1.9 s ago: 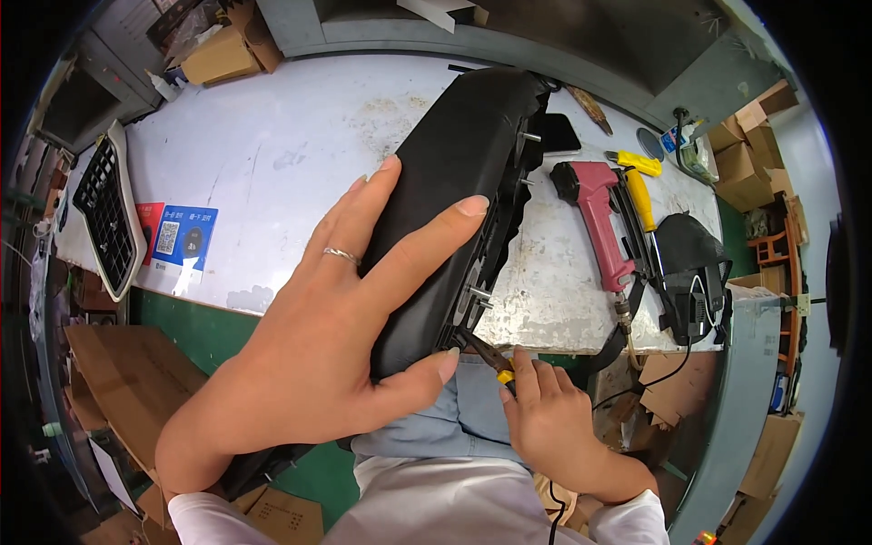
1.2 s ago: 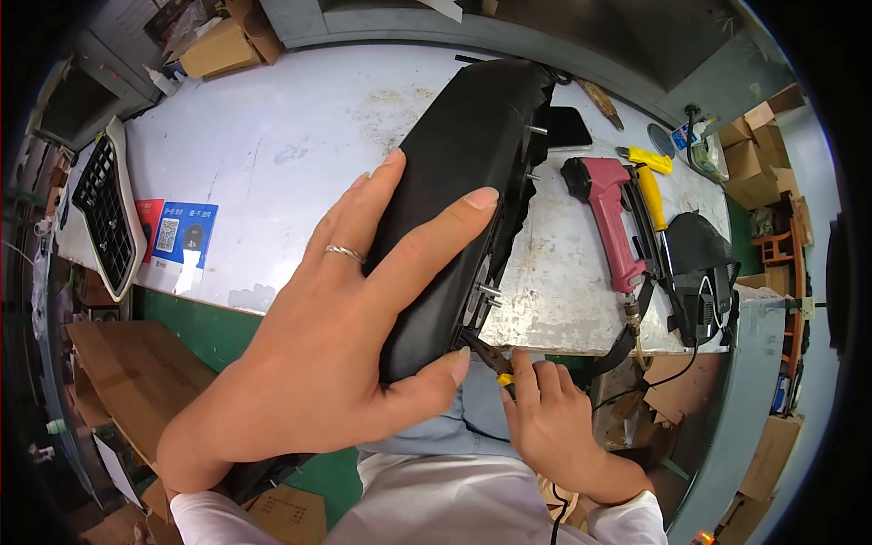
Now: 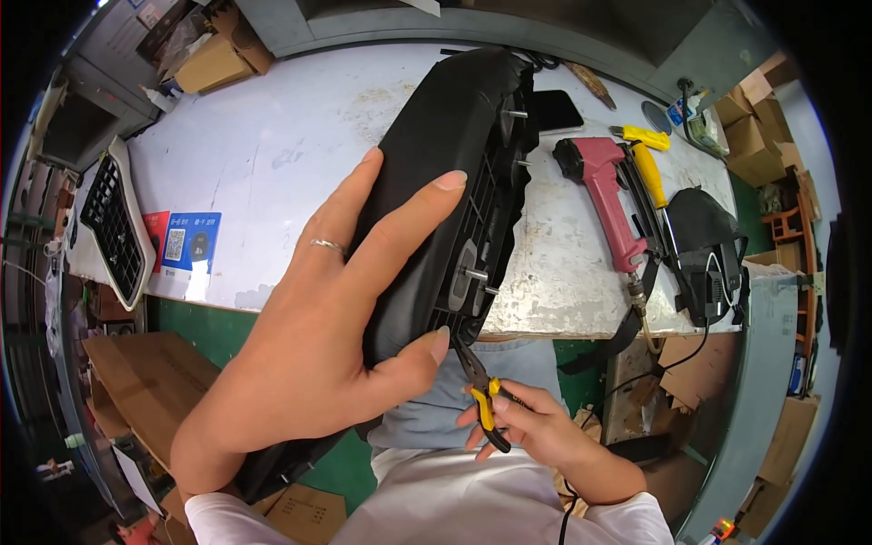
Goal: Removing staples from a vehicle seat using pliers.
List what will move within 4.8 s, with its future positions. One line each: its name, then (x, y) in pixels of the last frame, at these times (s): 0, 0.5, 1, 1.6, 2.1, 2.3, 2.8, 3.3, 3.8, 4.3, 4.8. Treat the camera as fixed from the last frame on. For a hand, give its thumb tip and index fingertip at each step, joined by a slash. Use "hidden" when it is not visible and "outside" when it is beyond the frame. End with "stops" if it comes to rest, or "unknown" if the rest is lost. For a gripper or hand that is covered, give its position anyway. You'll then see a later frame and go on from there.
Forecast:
yellow-handled needle-nose pliers: (485, 392) (482, 387) (428, 453) (485, 396) (488, 390) (489, 386) (461, 421) (501, 394) (498, 393) (459, 425) (462, 398)
left hand: (414, 346)/(433, 197) (412, 350)/(443, 202) (400, 347)/(414, 187) (398, 347)/(424, 191) (401, 352)/(430, 196) (402, 348)/(418, 185) (402, 346)/(403, 179) stops
right hand: (496, 397)/(467, 396) (478, 400)/(459, 391) (430, 468)/(410, 443) (499, 410)/(462, 399) (507, 388)/(462, 394) (487, 395)/(462, 387) (464, 429)/(443, 420) (494, 416)/(494, 375) (491, 412)/(493, 379) (461, 440)/(448, 422) (467, 409)/(447, 399)

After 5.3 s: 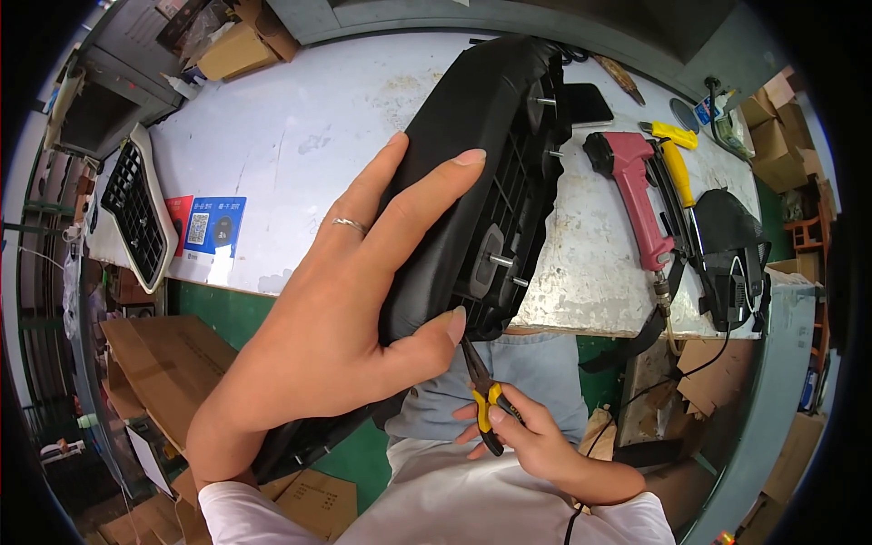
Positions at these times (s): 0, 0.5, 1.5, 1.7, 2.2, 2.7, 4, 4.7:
yellow-handled needle-nose pliers: (486, 394) (483, 389) (480, 388) (483, 388) (493, 394) (506, 404) (484, 395) (483, 395)
left hand: (431, 333)/(459, 174) (436, 334)/(459, 174) (442, 332)/(458, 174) (441, 326)/(442, 165) (446, 327)/(441, 160) unknown
right hand: (492, 407)/(470, 394) (478, 409)/(472, 386) (477, 407)/(473, 376) (477, 408)/(480, 373) (490, 416)/(483, 380) (525, 407)/(485, 398) (488, 410)/(468, 386) (475, 417)/(476, 377)

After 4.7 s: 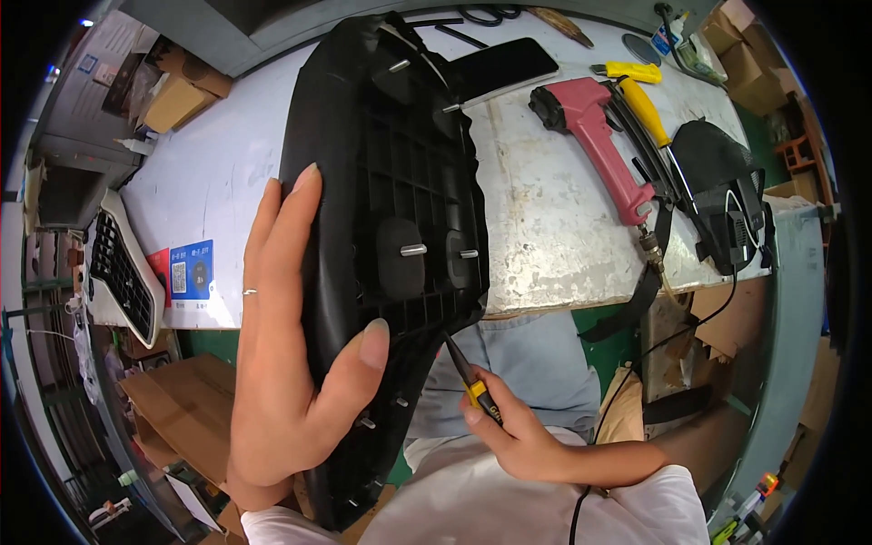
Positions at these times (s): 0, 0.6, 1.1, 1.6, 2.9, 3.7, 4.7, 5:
black vehicle seat: (398, 272) (423, 272) (428, 270) (390, 270) (382, 265) (384, 265) (404, 265) (406, 268)
yellow-handled needle-nose pliers: (476, 388) (488, 379) (487, 367) (495, 310) (503, 312) (534, 347) (516, 353) (502, 334)
left hand: (376, 339)/(307, 187) (398, 345)/(320, 204) (413, 354)/(332, 217) (360, 332)/(306, 196) (370, 331)/(322, 195) (380, 327)/(308, 198) (366, 327)/(295, 196) (352, 327)/(288, 192)
right hand: (468, 413)/(467, 371) (484, 411)/(485, 368) (490, 400)/(491, 371) (525, 330)/(542, 301) (585, 292)/(554, 231) (646, 285)/(609, 275) (619, 358)/(590, 302) (590, 348)/(572, 292)

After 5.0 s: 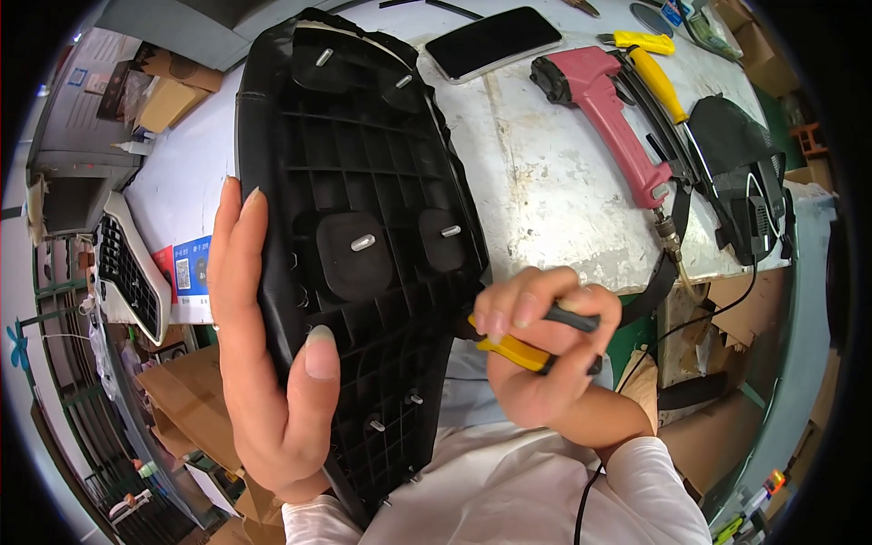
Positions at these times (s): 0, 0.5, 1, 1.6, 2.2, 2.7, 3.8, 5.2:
black vehicle seat: (376, 272) (381, 274) (375, 270) (383, 271) (377, 273) (348, 274) (312, 274) (328, 254)
yellow-handled needle-nose pliers: (493, 337) (502, 334) (515, 337) (496, 334) (517, 317) (536, 340) (528, 401) (489, 401)
left hand: (319, 339)/(248, 199) (317, 340)/(245, 198) (310, 337)/(237, 205) (338, 344)/(252, 203) (310, 336)/(242, 201) (311, 330)/(244, 203) (373, 358)/(348, 324) (415, 353)/(409, 333)
right hand: (591, 355)/(573, 291) (601, 335)/(578, 283) (637, 352)/(601, 275) (585, 352)/(564, 280) (607, 254)/(581, 248) (646, 306)/(618, 284) (650, 505)/(681, 428) (612, 521)/(606, 469)

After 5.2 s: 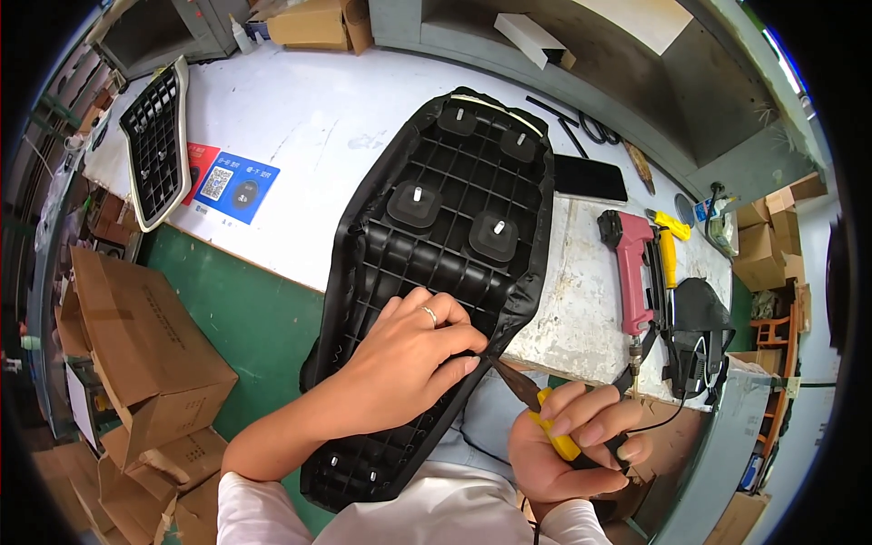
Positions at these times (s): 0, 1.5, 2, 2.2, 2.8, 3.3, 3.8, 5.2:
black vehicle seat: (436, 259) (433, 262) (431, 261) (435, 262) (436, 262) (434, 262) (431, 261) (483, 286)
yellow-handled needle-nose pliers: (546, 407) (547, 414) (551, 411) (563, 406) (548, 406) (539, 411) (557, 431) (457, 473)
left hand: (472, 367)/(471, 350) (462, 356)/(463, 340) (463, 356)/(466, 342) (465, 361)/(470, 350) (469, 370)/(471, 358) (469, 369)/(469, 356) (466, 362)/(467, 351) (297, 177)/(361, 152)
right hand: (621, 493)/(627, 448) (614, 500)/(640, 451) (622, 499)/(646, 449) (637, 497)/(664, 442) (623, 494)/(643, 443) (599, 512)/(613, 470) (664, 485)/(647, 461) (399, 438)/(376, 433)

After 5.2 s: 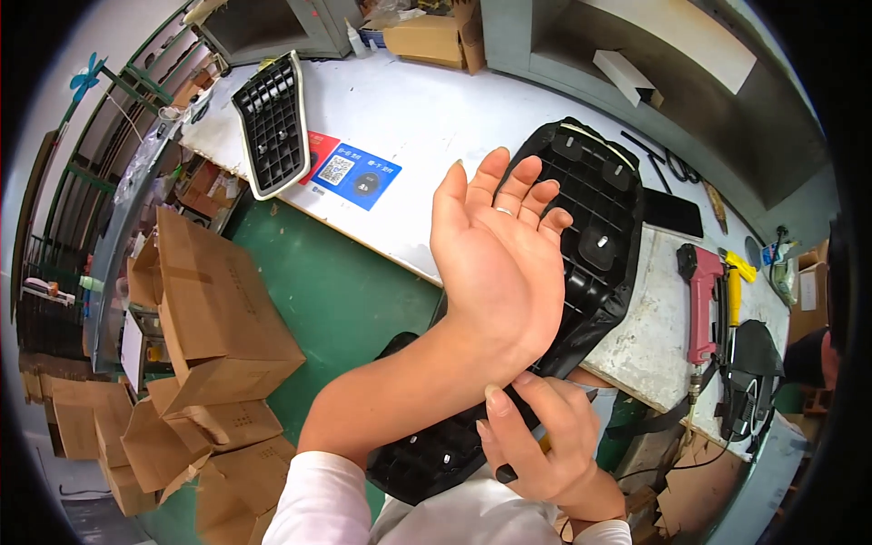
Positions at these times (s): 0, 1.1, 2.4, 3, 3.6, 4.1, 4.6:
yellow-handled needle-nose pliers: (542, 444) (560, 446) (563, 445) (563, 441) (564, 438) (555, 449) (610, 431)
left hand: (454, 167)/(504, 158) (486, 171)/(534, 168) stops
right hand: (493, 409)/(484, 394) (507, 418)/(507, 395) (506, 423)/(511, 398) (505, 422)/(514, 394) (507, 420)/(517, 389) (510, 428)/(538, 385) (585, 438)/(630, 390)

